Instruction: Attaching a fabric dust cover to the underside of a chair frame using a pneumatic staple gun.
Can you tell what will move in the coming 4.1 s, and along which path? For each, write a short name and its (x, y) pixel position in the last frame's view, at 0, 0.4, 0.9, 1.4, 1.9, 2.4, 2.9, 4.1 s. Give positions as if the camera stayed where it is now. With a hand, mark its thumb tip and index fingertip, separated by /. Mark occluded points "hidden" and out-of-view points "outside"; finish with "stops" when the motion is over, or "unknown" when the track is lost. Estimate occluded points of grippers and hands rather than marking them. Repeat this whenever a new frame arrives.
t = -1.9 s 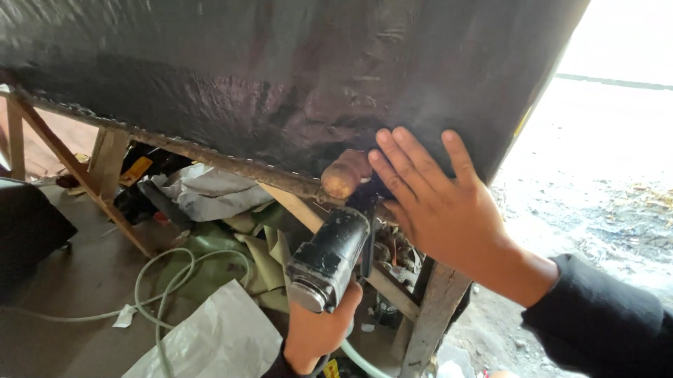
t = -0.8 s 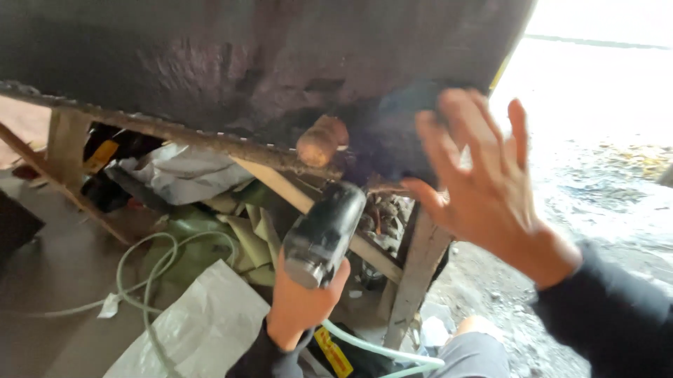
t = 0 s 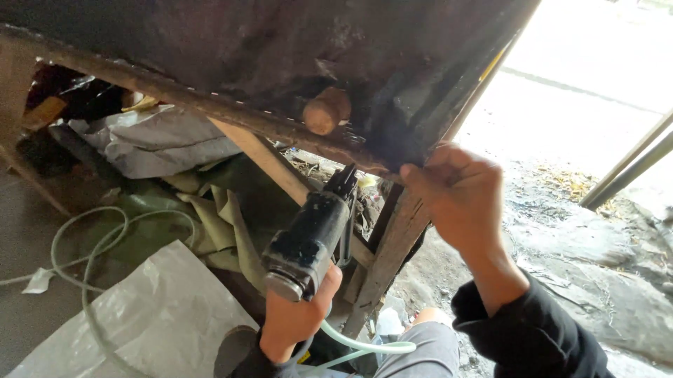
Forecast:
pneumatic staple gun: (312, 242) (309, 241) (317, 246) (323, 240) (334, 224) (329, 222) (350, 232) (343, 231)
black fabric dust cover: (294, 58) (288, 57) (288, 67) (303, 72) (317, 63) (332, 57) (329, 55) (330, 43)
left hand: (327, 271)/(332, 261) (334, 273)/(333, 265) (338, 272)/(335, 248) (346, 268)/(334, 238) (360, 258)/(352, 241) (340, 251)/(350, 246) (327, 239)/(341, 252) (362, 262)/(363, 250)
right hand: (409, 168)/(429, 190) (425, 163)/(430, 160) (396, 159)/(407, 160) (406, 162)/(434, 148) (419, 162)/(448, 162) (426, 165)/(453, 161) (426, 159)/(453, 159) (431, 160)/(454, 162)

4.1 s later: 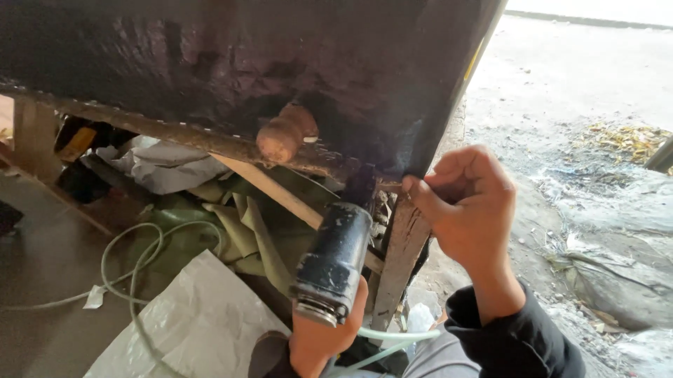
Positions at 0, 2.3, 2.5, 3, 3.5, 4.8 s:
black fabric dust cover: (263, 68) outside outside outside (196, 10) (181, 27)
left hand: (360, 288)/(360, 274) (320, 278)/(325, 277) (381, 217)/(367, 201) (405, 191)/(389, 170) (366, 201)/(364, 195) (396, 180)/(392, 181)
right hand: (412, 181)/(438, 184) (410, 147)/(422, 118) (406, 143)/(416, 124) (397, 168)/(400, 143) (391, 160)/(426, 120) (424, 125)/(440, 102)

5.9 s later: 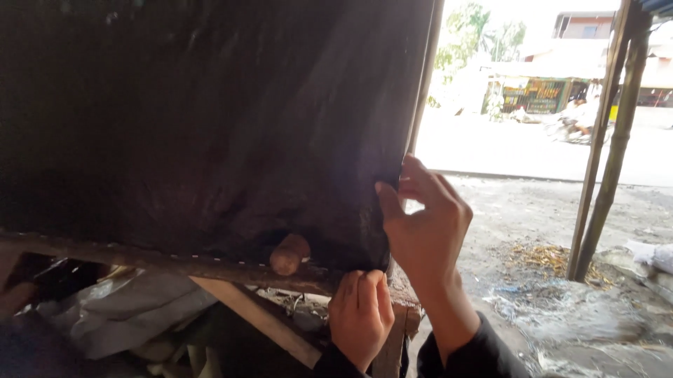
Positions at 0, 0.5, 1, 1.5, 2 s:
black fabric dust cover: (210, 131) (202, 125) (185, 115) (197, 122) (224, 135)
right hand: (383, 183)/(402, 156) (408, 173)/(424, 147) (386, 141)/(424, 98) (390, 158)/(415, 116) (392, 201)/(428, 162)

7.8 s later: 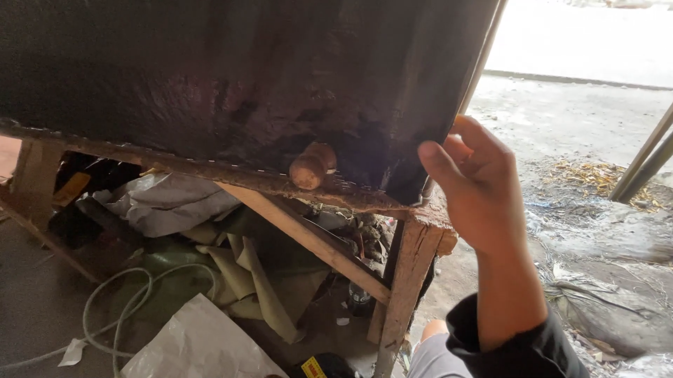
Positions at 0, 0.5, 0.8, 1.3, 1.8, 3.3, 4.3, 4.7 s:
black fabric dust cover: (247, 84) (271, 57) (277, 47) (266, 68) (283, 50) (287, 67) (262, 69) (238, 79)
right hand: (423, 146)/(421, 131) (412, 160)/(422, 108) (419, 127)/(416, 128) (438, 143)/(445, 124) (441, 163)/(447, 146) (396, 196)/(417, 178) (398, 186)/(404, 196) (399, 175)/(482, 115)

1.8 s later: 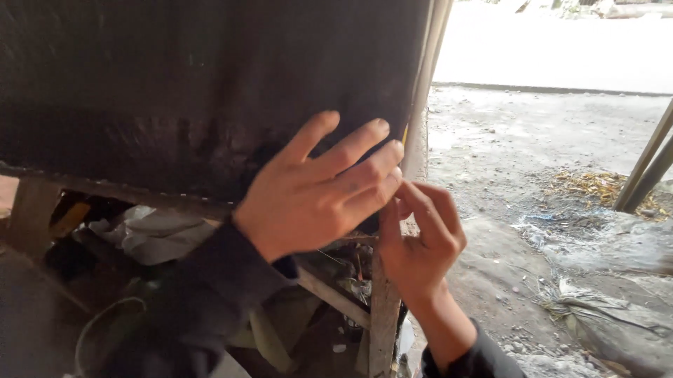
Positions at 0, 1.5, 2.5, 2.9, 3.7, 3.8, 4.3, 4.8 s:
pneumatic staple gun: hidden hidden hidden hidden hidden hidden (332, 289) (349, 270)
black fabric dust cover: (210, 100) (227, 111) (204, 114) (177, 125) (218, 119) (219, 104) (249, 72) (253, 61)
left hand: (385, 181)/(391, 173) (386, 183)/(371, 181) (374, 153)/(381, 156) (377, 174)/(352, 168) unknown
right hand: (393, 192)/(396, 175) (358, 223)/(377, 205) (361, 213)/(368, 223) (356, 203)/(428, 144) (366, 183)/(405, 115) (367, 183)/(424, 109) (380, 184)/(450, 117) (382, 187)/(442, 126)

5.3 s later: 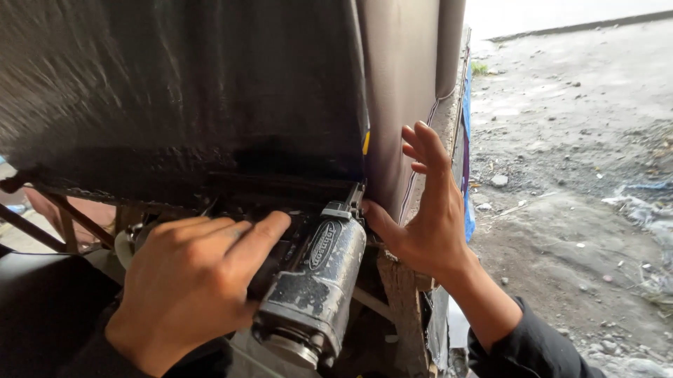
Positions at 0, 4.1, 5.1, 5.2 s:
pneumatic staple gun: (316, 275) (363, 316) (349, 318) (355, 317)
left hand: (292, 276)/(281, 218) (392, 347)/(366, 290) (365, 329)/(356, 297) (366, 328)/(357, 298)
right hand: (364, 204)/(422, 130) (407, 221)/(417, 201) (423, 218)/(436, 193) (425, 220)/(438, 193)

